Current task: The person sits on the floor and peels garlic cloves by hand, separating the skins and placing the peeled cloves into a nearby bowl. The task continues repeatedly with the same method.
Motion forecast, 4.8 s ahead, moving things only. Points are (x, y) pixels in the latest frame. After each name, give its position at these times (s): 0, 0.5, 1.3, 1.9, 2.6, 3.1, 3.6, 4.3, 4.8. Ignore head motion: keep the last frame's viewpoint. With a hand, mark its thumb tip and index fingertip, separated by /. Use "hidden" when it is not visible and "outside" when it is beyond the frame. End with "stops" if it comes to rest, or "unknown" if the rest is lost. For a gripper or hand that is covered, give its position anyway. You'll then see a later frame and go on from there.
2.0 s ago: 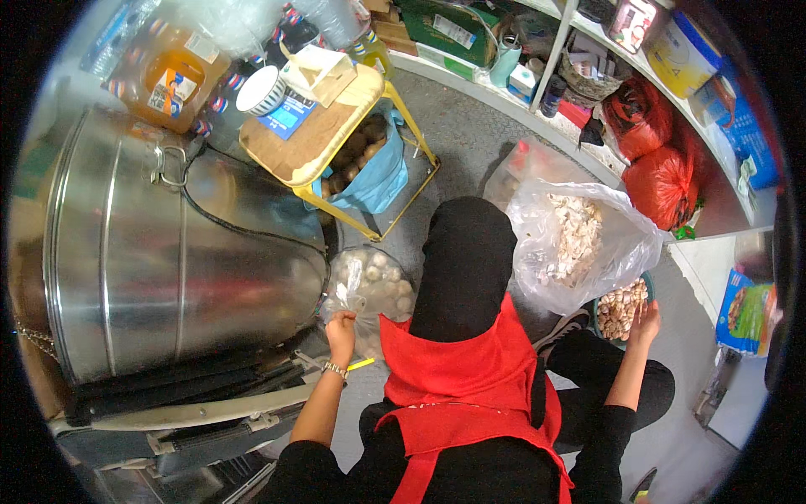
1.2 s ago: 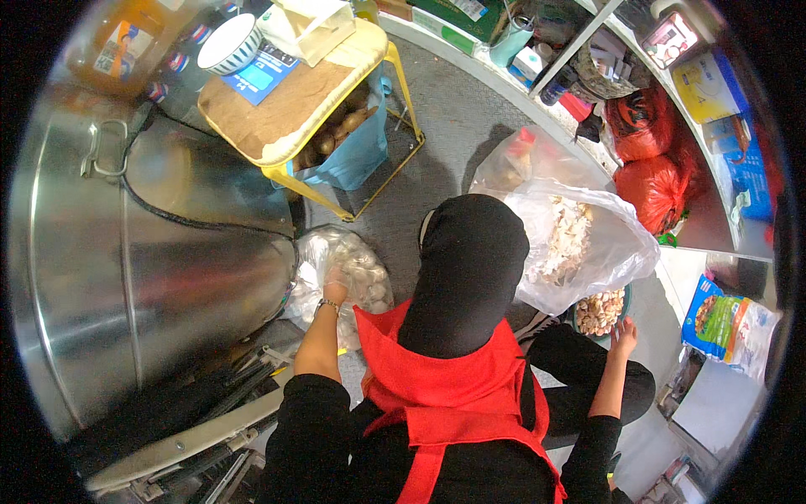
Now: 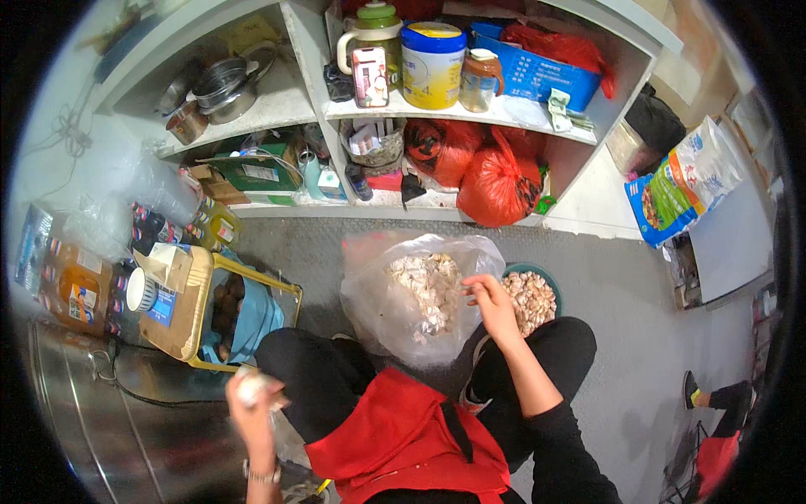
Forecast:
white garlic bulb: (251, 389) (432, 293) (438, 283) (428, 288) (437, 290) (437, 278) (441, 283) stops
left hand: (271, 393)/(259, 381) (424, 274)/(433, 289) (438, 275)/(433, 274) (424, 270)/(433, 282) (434, 277)/(438, 289) (431, 272)/(432, 274) (427, 272)/(439, 272) (437, 280)/(436, 270) (436, 280)/(436, 270)
right hand: (474, 286)/(465, 284) (434, 308)/(447, 303) (447, 289)/(454, 290) (456, 276)/(455, 286) (442, 282)/(451, 282) (447, 277)/(448, 282) (449, 288)/(455, 290) (452, 270)/(452, 278) (453, 266)/(450, 280)

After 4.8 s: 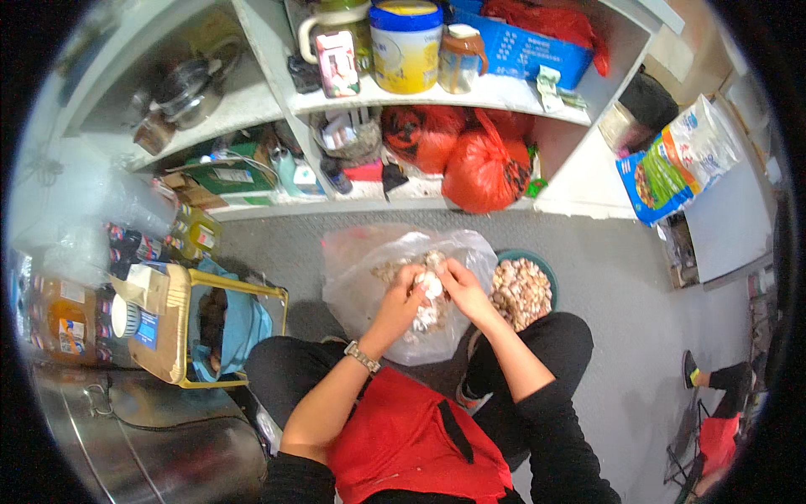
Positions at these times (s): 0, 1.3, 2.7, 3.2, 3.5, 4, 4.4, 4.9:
left hand: (423, 282)/(422, 271) (424, 282)/(415, 275) (418, 265)/(422, 262) (421, 270)/(432, 276) (412, 272)/(422, 280) (429, 272)/(434, 279) (417, 266)/(429, 278) (421, 270)/(421, 284)
right hand: (440, 266)/(438, 280) (439, 266)/(430, 263) (439, 270)/(430, 257) (441, 275)/(423, 269) (446, 267)/(425, 262) (445, 271)/(433, 267) (450, 269)/(428, 266) (455, 263)/(437, 262)

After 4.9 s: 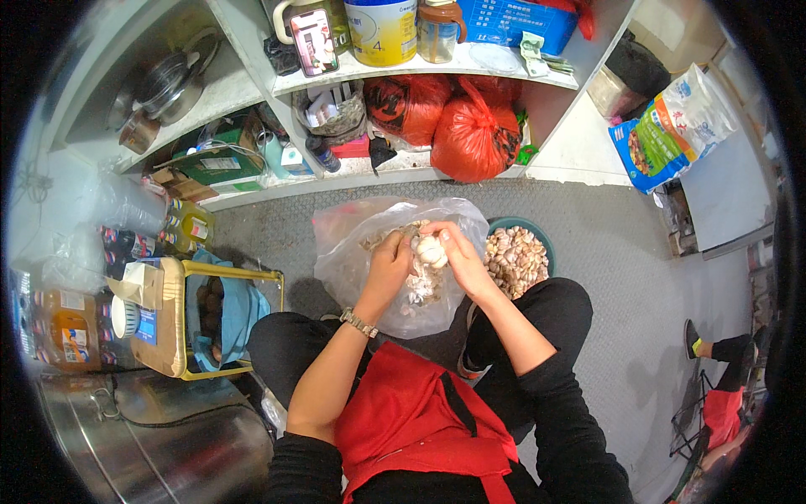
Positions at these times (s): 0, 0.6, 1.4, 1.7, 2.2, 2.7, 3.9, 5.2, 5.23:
white garlic bulb: (431, 251) (433, 246) (426, 246) (429, 242) (428, 242) (432, 242) (411, 246) stops
left hand: (411, 240)/(412, 254) (417, 242)/(418, 251) (414, 243)/(416, 250) (405, 238)/(404, 248) (420, 251)/(418, 253) (420, 255)/(415, 258) (396, 236)/(410, 236) (410, 247)/(406, 233) (410, 247)/(405, 233)
right hand: (444, 231)/(426, 231) (446, 225)/(424, 233) (436, 236)/(422, 233) (436, 235)/(423, 230) (443, 229)/(428, 232) (442, 232)/(428, 234) (432, 247)/(424, 244) stops

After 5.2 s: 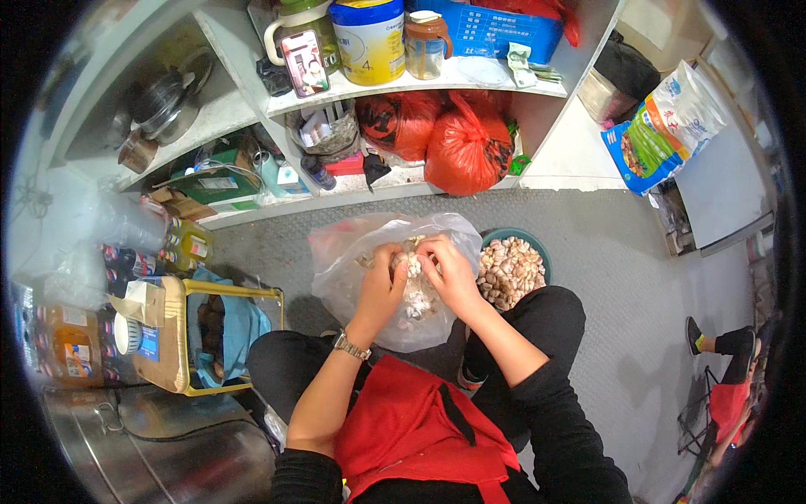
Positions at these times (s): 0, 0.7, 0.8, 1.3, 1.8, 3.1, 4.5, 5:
white garlic bulb: (408, 263) (406, 263) (407, 268) (401, 263) (409, 263) (406, 264) (418, 270) (425, 281)
left hand: (404, 263)/(399, 249) (392, 256)/(403, 250) (397, 260)/(408, 254) (387, 253)/(400, 243) (400, 257)/(403, 255) (391, 255)/(400, 256) (416, 271)/(416, 287) (429, 272)/(425, 287)
right hand: (422, 258)/(425, 253) (422, 256)/(420, 256) (418, 261)/(419, 262) (420, 269)/(419, 259) (416, 259)/(418, 252) (420, 251)/(417, 256) (414, 278)/(412, 264) (434, 262)/(424, 284)

